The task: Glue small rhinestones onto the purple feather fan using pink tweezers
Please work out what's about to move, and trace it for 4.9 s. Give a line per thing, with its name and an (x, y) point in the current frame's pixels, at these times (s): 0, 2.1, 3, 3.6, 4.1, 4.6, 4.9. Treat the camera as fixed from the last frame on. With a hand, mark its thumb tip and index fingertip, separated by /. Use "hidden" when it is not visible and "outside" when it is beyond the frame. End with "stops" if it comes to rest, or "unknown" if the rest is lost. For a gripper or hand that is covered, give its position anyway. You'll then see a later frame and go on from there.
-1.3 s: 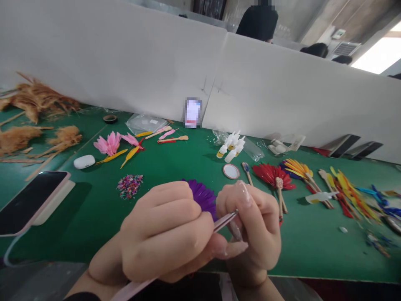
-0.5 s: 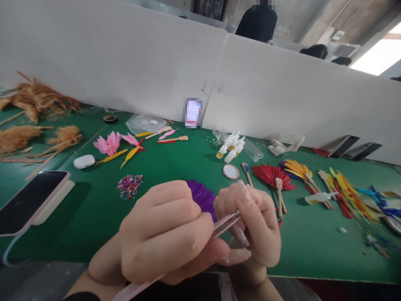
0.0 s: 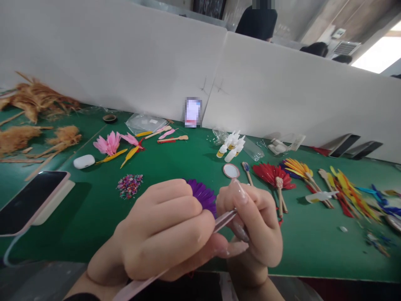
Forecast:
pink tweezers: (177, 255) (177, 253) (146, 259) (133, 261) outside outside outside
left hand: (222, 243)/(200, 233) (223, 228)/(204, 226) unknown
right hand: (236, 184)/(238, 231) (234, 184)/(234, 220) (224, 182)/(225, 202) (249, 250)/(250, 262) (258, 259)/(249, 274) outside outside

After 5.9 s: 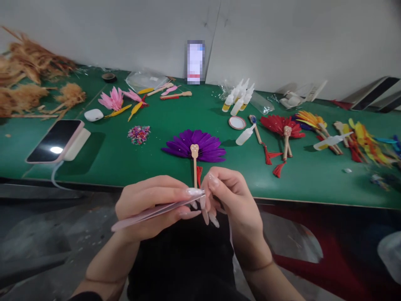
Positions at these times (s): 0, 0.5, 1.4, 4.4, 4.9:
pink tweezers: (159, 210) (162, 239) (142, 264) hidden (141, 272)
left hand: (193, 211)/(196, 196) (197, 234)/(197, 224) (193, 257)/(193, 244) unknown
right hand: (204, 174)/(205, 198) (207, 186)/(207, 223) (204, 209)/(208, 242) (204, 205)/(203, 235) (206, 207)/(204, 238)

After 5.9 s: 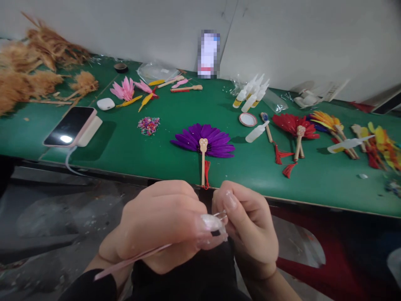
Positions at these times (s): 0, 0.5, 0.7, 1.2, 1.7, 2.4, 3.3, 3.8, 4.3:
pink tweezers: (162, 247) (164, 253) (163, 249) (160, 237) (162, 228) (166, 214) (179, 229) (188, 220) (185, 218)
left hand: (225, 268)/(231, 246) (201, 236)/(210, 226) unknown
right hand: (220, 193)/(225, 228) (215, 193)/(225, 228) (213, 195)/(224, 227) (215, 197)/(224, 230) (208, 202)/(223, 228) (223, 183)/(230, 219) (224, 181)/(224, 209) (225, 187)/(228, 204) (234, 175)/(230, 198)

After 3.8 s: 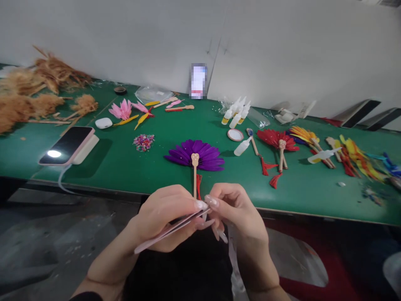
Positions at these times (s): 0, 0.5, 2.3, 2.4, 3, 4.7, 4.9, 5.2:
pink tweezers: (174, 228) (171, 226) (127, 199) (126, 199) hidden outside (13, 240) (38, 224)
left hand: (204, 223)/(204, 212) (200, 233)/(196, 210) (148, 181)/(152, 185) (145, 176)/(152, 182) unknown
right hand: (205, 200)/(210, 215) (212, 189)/(212, 209) (204, 230)/(191, 235) (208, 221)/(197, 219) (216, 230)/(218, 217) unknown

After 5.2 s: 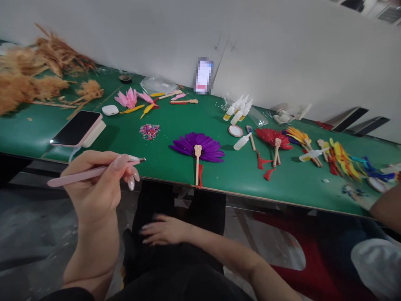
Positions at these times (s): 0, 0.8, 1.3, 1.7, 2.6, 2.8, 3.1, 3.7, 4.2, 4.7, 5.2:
pink tweezers: (97, 171) (127, 157) (123, 160) (117, 159) (163, 114) (195, 108) (212, 86) (222, 50) (211, 39) (211, 50) (209, 51)
white glue bottle with yellow label: (242, 142) (242, 142) (242, 142) (242, 142) (242, 142) (241, 140) (240, 137) (314, 46) (254, 73) (237, 88) (253, 79)
left hand: (128, 158)/(118, 157) (154, 148)/(144, 148) (152, 149)/(142, 151) (148, 151)/(138, 149) (188, 118)/(181, 118) (213, 108)/(208, 106) (228, 83)/(222, 83) (234, 40)/(231, 45) (225, 35)/(221, 25) (226, 44)/(217, 44) (219, 48)/(216, 46)
right hand: (152, 230)/(148, 220) (207, 219)/(206, 208) (177, 217)/(174, 208) (181, 226)/(177, 215) (251, 148)/(247, 147) (244, 136)/(248, 133) (237, 131)/(239, 129) (326, 10)/(308, 12) (260, 31)/(240, 64) (222, 63)/(225, 65) (251, 49)/(238, 58)

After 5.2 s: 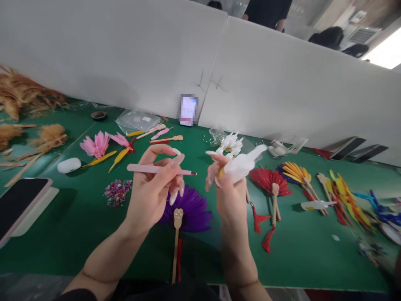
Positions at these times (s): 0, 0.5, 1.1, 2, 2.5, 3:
pink tweezers: (162, 171) (162, 172) (170, 177) (170, 178) (168, 170) (147, 170)
white glue bottle with yellow label: (238, 168) (234, 186) (229, 212) (241, 183) (248, 185) (270, 206)
left hand: (180, 160)/(175, 157) (186, 164)/(175, 156) (195, 169)/(186, 162) (188, 169)/(181, 164) (181, 161)/(176, 161) (160, 158)/(154, 160)
right hand: (228, 168)/(213, 161) (194, 187)/(206, 172) (199, 187)/(199, 189) (230, 198)/(229, 169) (229, 236)/(221, 209) unknown

